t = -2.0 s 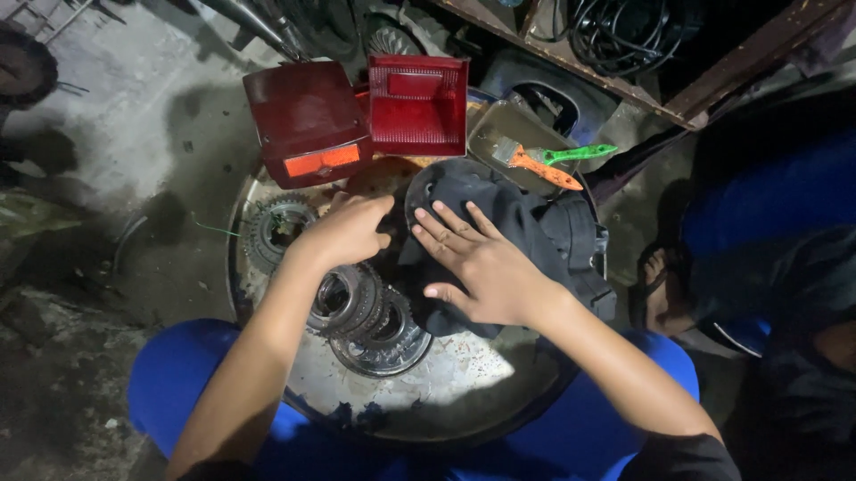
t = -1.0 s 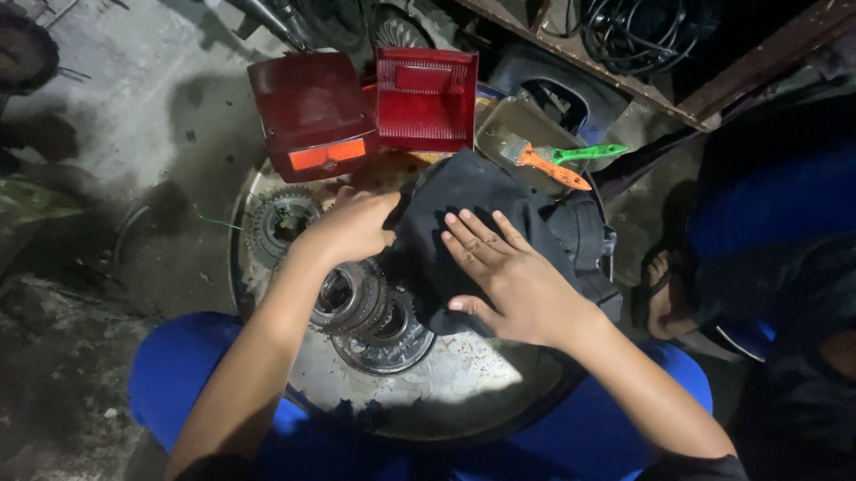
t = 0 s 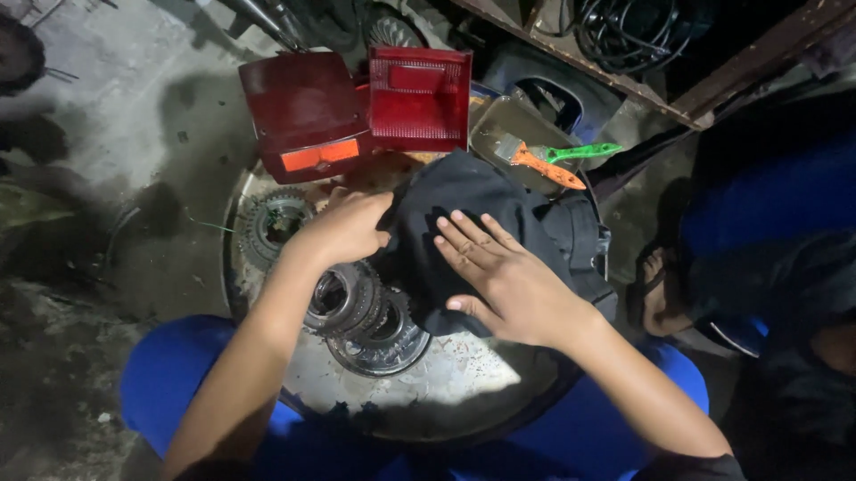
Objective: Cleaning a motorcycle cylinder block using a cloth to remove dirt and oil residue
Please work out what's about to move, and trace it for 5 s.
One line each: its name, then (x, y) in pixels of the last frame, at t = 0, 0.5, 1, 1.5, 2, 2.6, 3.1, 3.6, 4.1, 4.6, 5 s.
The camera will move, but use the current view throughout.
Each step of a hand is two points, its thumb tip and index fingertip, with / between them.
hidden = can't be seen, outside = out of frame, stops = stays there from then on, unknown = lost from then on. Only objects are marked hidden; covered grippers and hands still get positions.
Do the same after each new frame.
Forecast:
right hand: (445, 306)/(435, 239) (411, 290)/(409, 219) (424, 305)/(422, 234) (410, 291)/(408, 220) (420, 308)/(421, 236) (414, 287)/(411, 218) (422, 293)/(417, 228) (420, 284)/(415, 221) (417, 283)/(415, 221) (419, 288)/(415, 224) (414, 290)/(415, 225)

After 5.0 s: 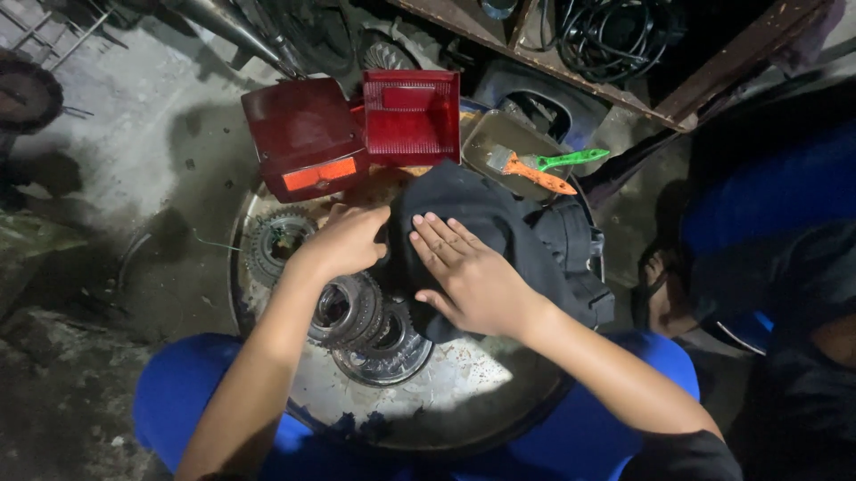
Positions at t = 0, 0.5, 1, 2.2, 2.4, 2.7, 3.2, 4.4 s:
right hand: (414, 298)/(412, 235) (413, 301)/(411, 234) (410, 296)/(406, 230) (409, 292)/(407, 226) (417, 306)/(416, 237) (411, 299)/(410, 232) (421, 243)/(424, 192) (433, 298)/(472, 232)

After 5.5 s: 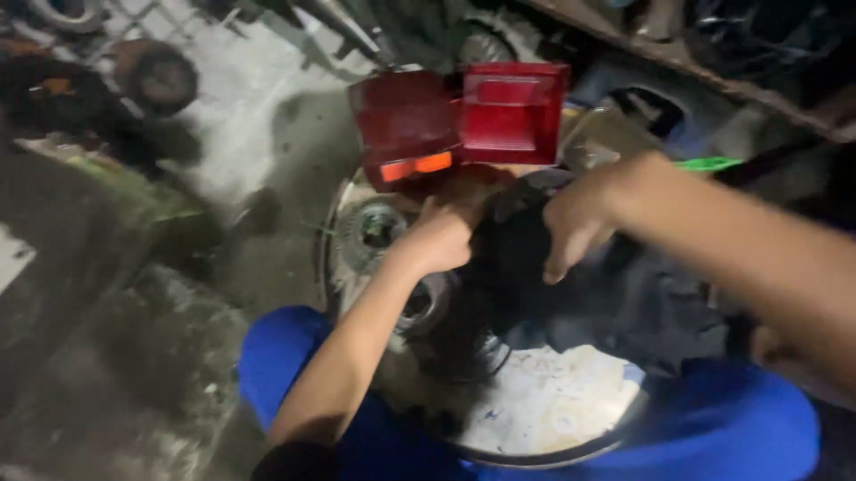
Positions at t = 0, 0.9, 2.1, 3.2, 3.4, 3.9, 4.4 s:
dark grey cleaning cloth: (568, 274) (563, 258) (561, 262) (560, 252) stops
left hand: (479, 237)/(478, 220) (463, 250)/(467, 232) (463, 246)/(467, 224) (465, 254)/(459, 233) (464, 255)/(459, 228) (466, 256)/(460, 233) (465, 253)/(463, 225)
right hand: (547, 282)/(578, 256) (537, 272)/(543, 202) (524, 264)/(539, 196) (537, 247)/(540, 193) (540, 247)/(541, 192) (546, 254)/(546, 202) (539, 256)/(542, 198)

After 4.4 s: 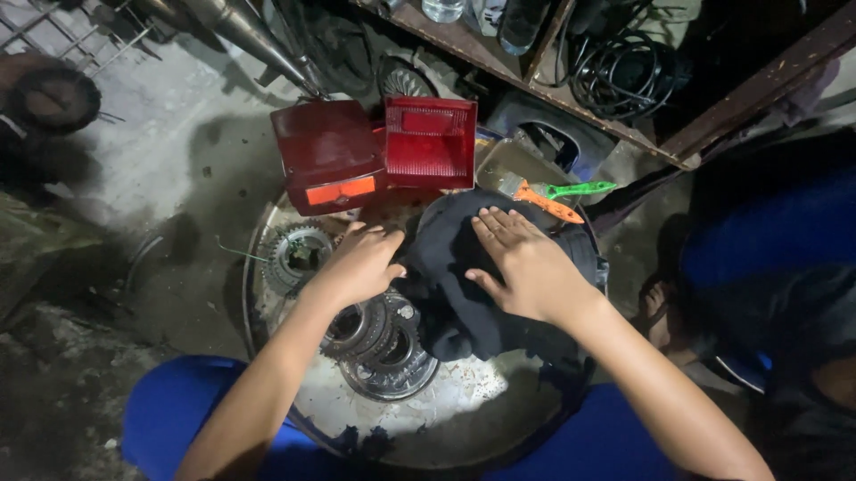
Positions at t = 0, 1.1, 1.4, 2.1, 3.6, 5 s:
right hand: (470, 276)/(475, 221) (469, 280)/(473, 225) (465, 276)/(472, 226) (451, 263)/(462, 213) (445, 286)/(450, 235) (429, 260)/(446, 211)

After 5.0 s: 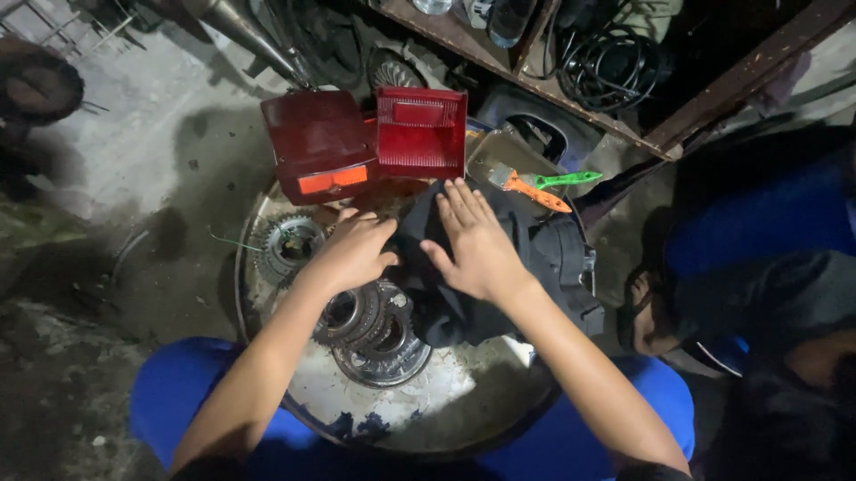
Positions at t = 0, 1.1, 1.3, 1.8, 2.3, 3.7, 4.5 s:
right hand: (423, 244)/(438, 197) (428, 218)/(437, 213) (417, 225)/(432, 224) (422, 227)/(434, 225) (426, 252)/(428, 220) (423, 266)/(429, 213) (438, 235)/(452, 187)

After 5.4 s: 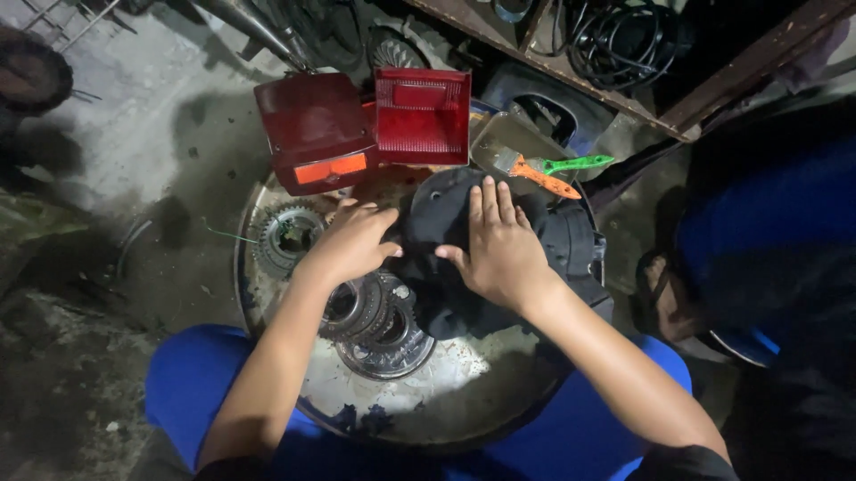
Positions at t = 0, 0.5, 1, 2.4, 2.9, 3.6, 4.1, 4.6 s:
dark grey cleaning cloth: (487, 255) (482, 254) (492, 255) (486, 254) (491, 255) (489, 267) (473, 284) (497, 232)
right hand: (434, 250)/(477, 192) (423, 242)/(449, 182) (548, 215)/(547, 186) (460, 229)/(473, 182) (468, 224)/(487, 180) (478, 275)/(498, 228) (504, 269)/(496, 264) (538, 161)/(526, 148)

